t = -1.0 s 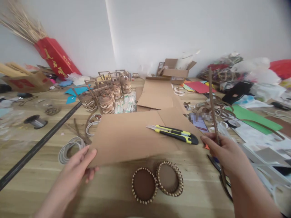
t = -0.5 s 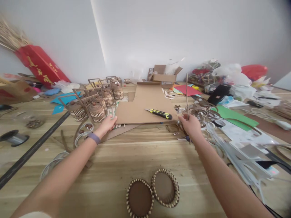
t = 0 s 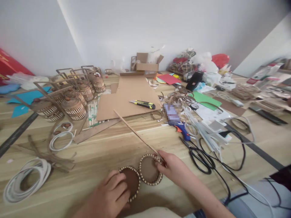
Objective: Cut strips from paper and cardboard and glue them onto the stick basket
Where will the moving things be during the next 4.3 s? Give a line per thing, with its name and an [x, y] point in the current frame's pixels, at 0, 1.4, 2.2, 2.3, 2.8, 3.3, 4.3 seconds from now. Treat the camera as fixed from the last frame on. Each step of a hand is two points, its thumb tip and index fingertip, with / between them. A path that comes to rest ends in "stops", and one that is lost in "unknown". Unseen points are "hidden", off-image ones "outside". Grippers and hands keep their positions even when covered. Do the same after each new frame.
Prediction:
long thin cardboard strip: [138, 135] [123, 114] [141, 127] [135, 129] stops
shallow round stick basket: [129, 183] [132, 142] [101, 142] stops
taller round stick basket: [151, 170] [134, 153] [133, 147] [129, 148] [128, 150] [128, 149] [130, 151]
blue hot glue gun: [183, 130] [183, 130] [183, 130] [183, 130] [181, 128] [184, 119] [148, 149]
left hand: [132, 201]/[129, 196] [129, 153]/[130, 149] [131, 155]/[130, 157] [130, 156]/[129, 159] [128, 159]/[128, 162] [127, 159]/[126, 163] [135, 158]/[134, 157]
right hand: [158, 164]/[157, 164] [137, 135]/[136, 132] [149, 131]/[146, 135] [153, 133]/[151, 133] [183, 134]/[184, 133] [187, 128]/[188, 124] [139, 154]/[142, 151]

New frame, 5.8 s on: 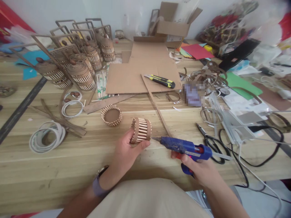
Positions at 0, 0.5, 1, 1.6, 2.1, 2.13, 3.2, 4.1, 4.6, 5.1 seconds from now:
blue hot glue gun: [185, 150] [183, 149] [183, 150] [185, 151] [187, 154] [187, 155] [191, 158] [191, 159] [192, 158] [189, 154]
left hand: [148, 140]/[144, 138] [148, 140]/[146, 138] [147, 142]/[147, 137] [147, 143]/[147, 138] [147, 143]/[147, 139] [147, 143]/[147, 139] [148, 144]/[148, 138] [148, 146]/[148, 139] [143, 146]/[146, 142] [141, 143]/[142, 143]
right hand: [179, 153]/[173, 155] [178, 153]/[172, 158] [177, 155]/[175, 161] [179, 157]/[177, 161] [179, 159]/[176, 161] [180, 159]/[175, 161] [176, 162]/[181, 164] [176, 163]/[179, 162] [183, 162]/[179, 164] [181, 158]/[174, 160]

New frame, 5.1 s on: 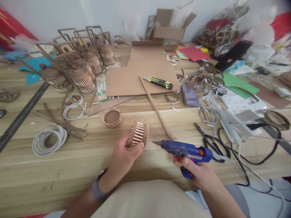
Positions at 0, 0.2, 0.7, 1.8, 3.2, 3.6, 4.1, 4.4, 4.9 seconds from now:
taller round stick basket: [138, 134] [138, 134] [136, 134] [145, 138] [146, 141] [145, 147] [147, 143] [145, 134] [141, 134]
blue hot glue gun: [186, 151] [185, 151] [182, 150] [171, 131] [185, 135] [179, 134] [172, 134] [167, 136] [170, 137]
left hand: [140, 143]/[142, 143] [140, 140]/[142, 140] [145, 143]/[141, 138] [149, 152]/[155, 143] [140, 147]/[146, 147] [137, 146]/[145, 149] [137, 135]/[139, 127] [146, 150]/[140, 128] [143, 142]/[141, 129]
right hand: [179, 156]/[174, 159] [179, 155]/[173, 158] [175, 153]/[169, 155] [155, 138]/[159, 133] [165, 138]/[171, 135] [159, 142]/[164, 134] [153, 138]/[161, 135] [149, 140]/[154, 136] [151, 141]/[158, 139]

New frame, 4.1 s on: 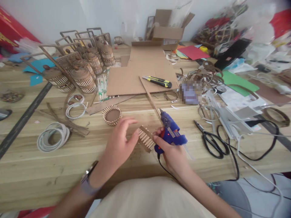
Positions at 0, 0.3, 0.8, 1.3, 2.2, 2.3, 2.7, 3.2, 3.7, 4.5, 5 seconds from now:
taller round stick basket: [146, 139] [144, 131] [140, 130] [137, 129] [136, 129] [136, 129] [136, 129] [142, 137] stops
blue hot glue gun: [170, 130] [165, 132] [168, 133] [170, 134] [170, 138] [170, 138] [171, 140] [167, 136] [162, 142] [158, 145] [157, 145]
left hand: [136, 131]/[139, 124] [145, 146]/[139, 125] [142, 138]/[140, 125] [141, 138]/[142, 129] [139, 138]/[142, 130] [139, 139]/[143, 130] [139, 139]/[144, 132] [142, 143]/[143, 137] [142, 143]/[143, 142] [138, 141]/[138, 151] [137, 141]/[136, 149]
right hand: [152, 134]/[160, 131] [148, 136]/[153, 133] [149, 136]/[156, 134] [150, 137]/[157, 134] [151, 139]/[155, 137] [151, 139]/[155, 138] [151, 141]/[156, 138] [151, 138]/[157, 132] [152, 143]/[154, 139] [151, 146]/[152, 142] [152, 146]/[151, 141]

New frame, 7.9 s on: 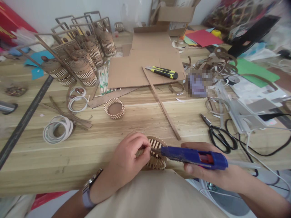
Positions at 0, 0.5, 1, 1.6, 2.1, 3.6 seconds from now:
taller round stick basket: [155, 153] [154, 152] [153, 151] [155, 145] [152, 142] [143, 131]
blue hot glue gun: hidden [192, 156] [188, 156] [185, 137] [182, 138] [188, 137]
left hand: [146, 146]/[150, 151] [146, 145]/[149, 150] [144, 144]/[148, 149] [147, 139]/[148, 138] [143, 134]/[142, 133] [136, 119]/[138, 122]

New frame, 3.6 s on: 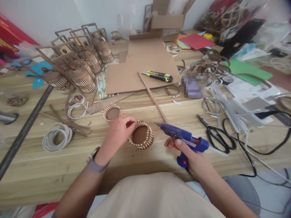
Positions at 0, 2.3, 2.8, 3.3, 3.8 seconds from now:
blue hot glue gun: [184, 139] hidden [165, 126] [165, 126] [161, 125]
left hand: [134, 123]/[136, 126] [147, 141]/[145, 141] [147, 140]/[144, 142] stops

